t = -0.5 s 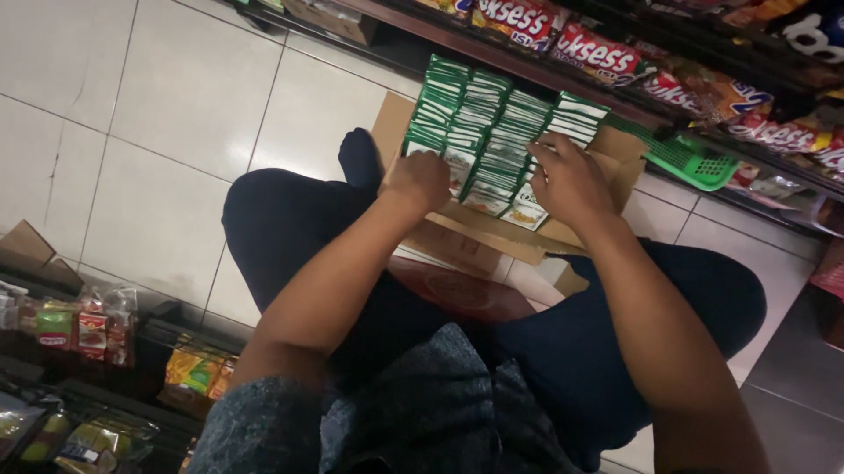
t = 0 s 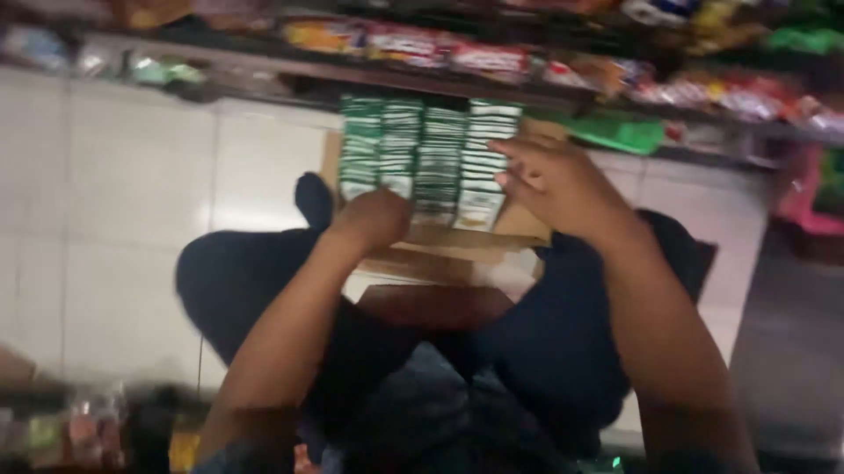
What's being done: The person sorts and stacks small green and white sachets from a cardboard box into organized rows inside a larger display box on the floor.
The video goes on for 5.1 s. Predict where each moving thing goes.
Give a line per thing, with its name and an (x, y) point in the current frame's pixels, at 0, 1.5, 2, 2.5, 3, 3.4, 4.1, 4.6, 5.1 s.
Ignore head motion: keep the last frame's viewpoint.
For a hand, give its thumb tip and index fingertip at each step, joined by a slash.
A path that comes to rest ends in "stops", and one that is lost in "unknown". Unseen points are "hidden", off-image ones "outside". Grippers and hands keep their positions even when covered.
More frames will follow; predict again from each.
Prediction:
bunch of whitish sachets: hidden (568, 237) (563, 240) (560, 239) (594, 262) (596, 264) (557, 248) stops
left hand: (395, 225)/(396, 222) (617, 272)/(622, 270) (617, 277)/(623, 277) (621, 279)/(626, 278) (622, 289)/(628, 287) (622, 296)/(628, 294) stops
right hand: (507, 183)/(498, 150) (538, 265)/(543, 260) (535, 256)/(537, 252) (535, 258)/(540, 257) (593, 268)/(593, 271) (593, 265)/(586, 270) (544, 254)/(552, 248) (532, 258)/(535, 256) (544, 266)/(542, 266)

